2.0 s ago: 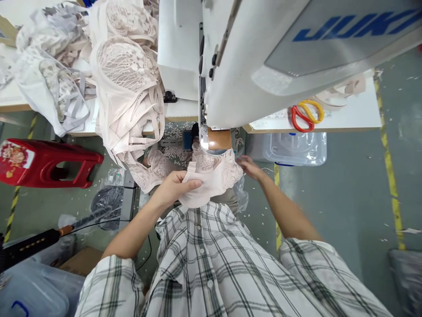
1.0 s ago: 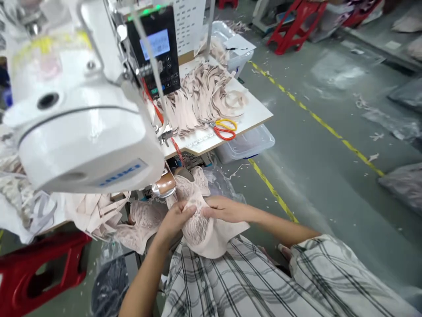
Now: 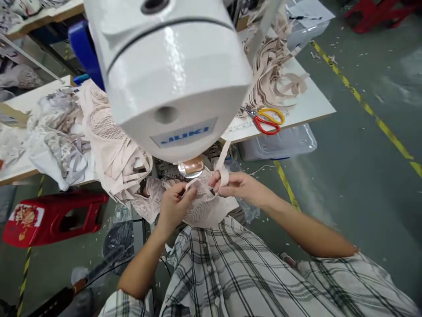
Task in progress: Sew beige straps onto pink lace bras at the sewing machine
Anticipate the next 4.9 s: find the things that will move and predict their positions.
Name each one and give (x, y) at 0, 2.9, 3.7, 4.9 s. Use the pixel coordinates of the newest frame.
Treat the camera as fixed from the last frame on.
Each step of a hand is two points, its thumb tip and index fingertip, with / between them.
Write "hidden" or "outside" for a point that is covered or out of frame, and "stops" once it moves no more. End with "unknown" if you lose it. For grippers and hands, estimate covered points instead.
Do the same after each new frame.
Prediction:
pink lace bra: (206, 204) (206, 184) (211, 180) (208, 177)
left hand: (196, 188)/(195, 194) (193, 168)/(198, 162) (190, 171)/(194, 166) (187, 179)/(189, 169)
right hand: (218, 192)/(214, 192) (193, 138)/(191, 137) (192, 139)/(190, 136) (198, 142)/(200, 145)

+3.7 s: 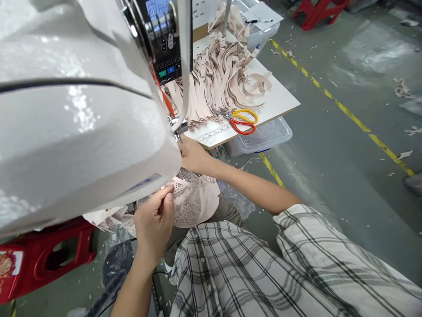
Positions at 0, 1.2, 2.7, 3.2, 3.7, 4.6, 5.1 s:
pink lace bra: (193, 201) (189, 199) (195, 194) (196, 192) (197, 192) (186, 197) (182, 198)
left hand: (168, 196)/(173, 188) (168, 204)/(168, 192) (186, 197)/(179, 180) (185, 196)/(179, 180) (186, 197)/(179, 179) (158, 187)/(163, 185) (152, 190)/(158, 197)
right hand: (167, 158)/(164, 156) (172, 163)/(175, 165) (169, 154)/(168, 154) unknown

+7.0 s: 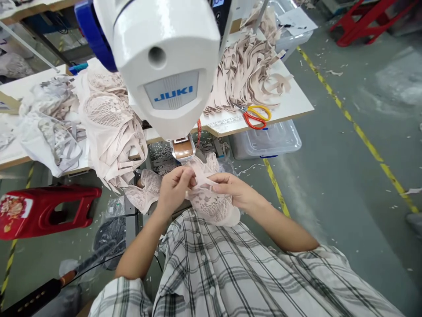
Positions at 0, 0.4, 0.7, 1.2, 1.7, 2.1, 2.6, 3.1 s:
pink lace bra: (210, 194) (209, 189) (214, 187) (191, 181) (185, 182) (186, 181) (185, 180) (194, 188)
beige strap: (203, 179) (219, 168) (220, 163) hidden hidden hidden hidden hidden
right hand: (213, 189)/(204, 185) (231, 184)/(225, 178) (234, 184)/(230, 177) (192, 179)/(188, 173) (182, 181)/(178, 176) (181, 184)/(178, 180) (181, 183)/(177, 179) (179, 185)/(178, 185)

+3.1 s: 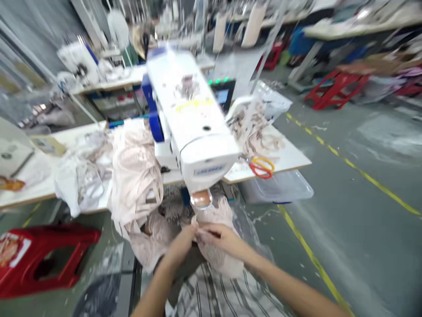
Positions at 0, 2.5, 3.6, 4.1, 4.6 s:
pink lace bra: (218, 236) (229, 216) (207, 215) (206, 217) (210, 212)
left hand: (200, 218)/(203, 222) (231, 230)/(218, 242) (208, 224)/(208, 220) (213, 227)/(212, 229) (210, 220)/(208, 223)
right hand: (203, 231)/(199, 230) (228, 234)/(219, 223) (211, 221)/(210, 223) (215, 227)/(215, 230) (223, 218)/(220, 216)

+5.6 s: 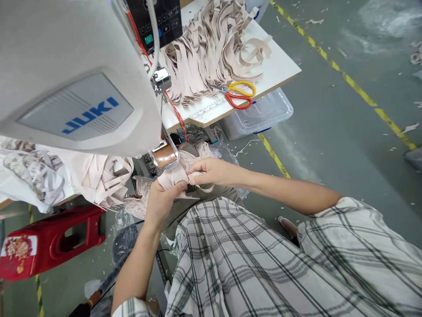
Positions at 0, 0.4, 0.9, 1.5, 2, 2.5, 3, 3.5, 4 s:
pink lace bra: (185, 169) (179, 172) (157, 176) (162, 167) (160, 165) (158, 167) (163, 167) (168, 164) (169, 162)
left hand: (186, 182)/(185, 183) (181, 178)/(183, 178) (134, 208)/(127, 165) (166, 182)/(164, 163) (172, 176)/(166, 156) (167, 180)/(167, 160) (171, 175)/(161, 156) (170, 170)/(158, 152) (172, 169)/(159, 151)
right hand: (190, 182)/(188, 183) (189, 178)/(188, 180) (169, 161)/(172, 165) (168, 155)/(166, 155) (170, 148)/(168, 152) (177, 151)/(167, 156) (156, 134)/(150, 124) unknown

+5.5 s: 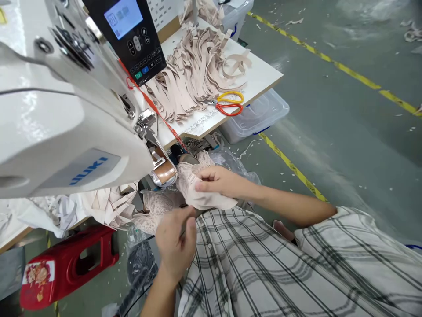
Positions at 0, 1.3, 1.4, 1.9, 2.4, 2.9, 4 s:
pink lace bra: (201, 185) (190, 177) (187, 183) (190, 188) (180, 190) (181, 191) (173, 195)
scissors with red and yellow handles: (226, 103) (226, 103) (226, 103) (220, 108) (236, 145) (202, 199) (200, 202)
left hand: (197, 218)/(193, 198) (174, 189)/(176, 202) (172, 189)/(175, 199) (164, 200)/(172, 202) (164, 198)/(171, 202) (169, 200)/(173, 206) (162, 201)/(168, 209)
right hand: (192, 190)/(195, 194) (177, 196)/(179, 196) (183, 181)/(180, 182) (222, 99)/(219, 95) (231, 154)/(225, 143) (201, 206)/(193, 197) (197, 208)/(187, 201)

